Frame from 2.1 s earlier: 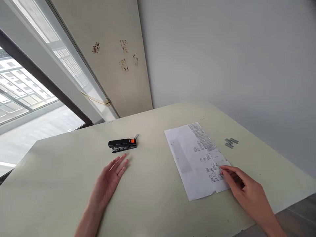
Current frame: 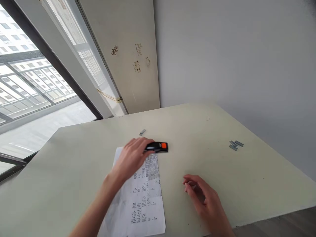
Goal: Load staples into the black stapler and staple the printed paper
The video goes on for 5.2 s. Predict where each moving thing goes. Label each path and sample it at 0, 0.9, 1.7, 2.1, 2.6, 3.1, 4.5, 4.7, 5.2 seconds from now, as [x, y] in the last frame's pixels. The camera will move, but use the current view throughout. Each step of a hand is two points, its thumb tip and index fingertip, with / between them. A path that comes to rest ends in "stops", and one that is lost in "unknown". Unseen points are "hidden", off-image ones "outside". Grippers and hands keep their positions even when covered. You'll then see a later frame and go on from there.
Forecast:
black stapler with orange button: [153, 147] [180, 166] stops
printed white paper: [137, 189] [134, 185] [130, 183] stops
silver staple strip: [142, 134] [142, 134] [142, 134] [142, 134] [142, 134] [142, 134] [145, 133] [143, 137] [149, 157]
left hand: [154, 150]/[155, 143] [168, 176]/[162, 152] [155, 175]/[147, 154] [153, 173]/[147, 153] [155, 173]/[152, 153] [169, 169]/[168, 167] [144, 133]/[143, 135] [143, 135]/[142, 138] [148, 159]/[150, 158]
right hand: [189, 184]/[184, 181] [190, 169]/[185, 161] [190, 170]/[185, 162] [190, 169]/[185, 162] [195, 160]/[186, 159] [194, 159]/[186, 159] [187, 169]/[184, 162] stops

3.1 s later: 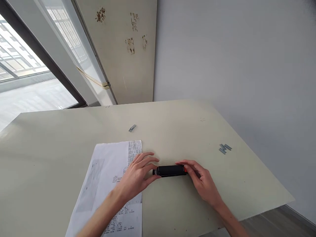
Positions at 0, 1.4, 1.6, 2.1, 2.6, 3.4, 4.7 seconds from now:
silver staple strip: [131, 129] [134, 131] [132, 136] [138, 163] [145, 176] [147, 176] [149, 176]
left hand: [160, 175]/[159, 172] [134, 131]/[132, 133] [133, 135]/[131, 137] [137, 165]/[140, 162] [140, 176]/[143, 171] [142, 177]/[149, 175] [144, 177]/[150, 175]
right hand: [187, 165]/[178, 164] [179, 175]/[176, 167] stops

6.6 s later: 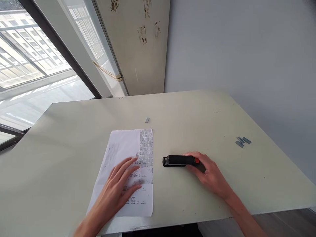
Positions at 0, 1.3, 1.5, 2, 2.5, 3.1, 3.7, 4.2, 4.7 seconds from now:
black stapler with orange button: [181, 161] [181, 170] [181, 170] [176, 175] [175, 174] [176, 174] [176, 173] [176, 174] [184, 173]
printed white paper: [127, 169] [140, 183] [142, 184] [146, 183] [148, 182] stops
left hand: [139, 184]/[141, 167] [159, 235]/[162, 200] [160, 214]/[166, 186] [169, 212]/[173, 184] [171, 211]/[173, 184] [171, 212]/[174, 184] [172, 211]/[174, 183] [172, 210]/[174, 183] [150, 213]/[153, 187]
right hand: [188, 165]/[185, 157] [188, 161]/[182, 154] [171, 152]/[167, 145] [155, 155]/[156, 147] [155, 157]/[156, 148] [156, 155]/[158, 147] [156, 157]/[158, 148] [157, 158]/[157, 149] [155, 158]/[154, 147]

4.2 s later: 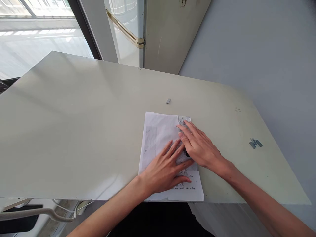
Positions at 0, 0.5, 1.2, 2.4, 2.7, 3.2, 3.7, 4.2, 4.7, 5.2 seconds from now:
black stapler with orange button: [195, 153] [205, 152] [198, 150] [202, 147] [217, 154] [222, 153] [214, 145] [172, 111] [145, 98] [146, 94]
printed white paper: [169, 154] [169, 154] [143, 148] [137, 146] stops
silver staple strip: hidden hidden hidden hidden hidden [177, 135] [162, 138] [146, 142] [127, 146] [159, 138]
left hand: [192, 181]/[194, 159] [170, 181]/[176, 159] [137, 168]/[144, 148] [171, 148]/[168, 140] [167, 136]/[179, 137] [176, 130]/[182, 129] [185, 140]/[184, 125] [148, 137]/[150, 137] [128, 134]/[138, 136] [152, 126]/[171, 127]
right hand: [181, 134]/[177, 127] [178, 134]/[175, 124] [208, 156]/[203, 146] [213, 152]/[208, 143] [232, 162]/[234, 156] [241, 164]/[235, 166] [226, 154]/[229, 149] [177, 117]/[180, 110] [147, 101]/[151, 97] [162, 142]/[160, 138]

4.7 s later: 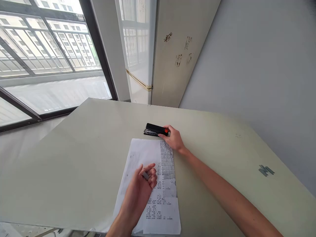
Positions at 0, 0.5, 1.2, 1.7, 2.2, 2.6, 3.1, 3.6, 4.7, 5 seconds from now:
black stapler with orange button: [157, 130] [157, 127] [157, 127] [157, 127] [156, 127] [171, 134] [209, 174] [207, 175] [211, 176] [210, 175]
silver staple strip: [146, 175] [172, 167] [276, 173] [278, 175] stops
left hand: [146, 163]/[153, 166] [165, 157]/[181, 157] [147, 170]/[143, 154] [154, 172]/[151, 155] [159, 127]/[157, 121] [175, 136]/[170, 131] [212, 178]/[211, 172] [185, 178]/[184, 156] [195, 174]/[196, 173] [188, 175]/[188, 172]
right hand: [159, 133]/[161, 129] [175, 172]/[173, 168] [272, 173]/[270, 172] [256, 183]/[254, 177] [249, 184]/[244, 179] [249, 184]/[243, 180] [238, 174]/[230, 170] [232, 169]/[220, 167] [221, 178]/[217, 171] [218, 178]/[216, 172]

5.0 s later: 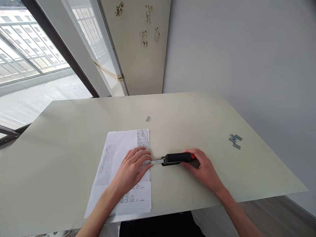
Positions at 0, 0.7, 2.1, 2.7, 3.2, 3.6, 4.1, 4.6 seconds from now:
silver staple strip: [148, 118] [150, 121] [159, 159] [160, 160] hidden hidden hidden hidden
left hand: [152, 164]/[154, 161] [151, 122]/[150, 123] [155, 160]/[158, 160] [156, 162]/[159, 161] [155, 164]/[157, 163] [170, 160]/[165, 155] [137, 200]/[136, 171] [133, 212]/[146, 195]
right hand: [183, 161]/[183, 155] [182, 160]/[183, 153] [183, 160]/[183, 153] [183, 160]/[183, 154] [183, 161]/[182, 155] [182, 161]/[182, 157] [181, 166]/[180, 156] [169, 139]/[166, 138]

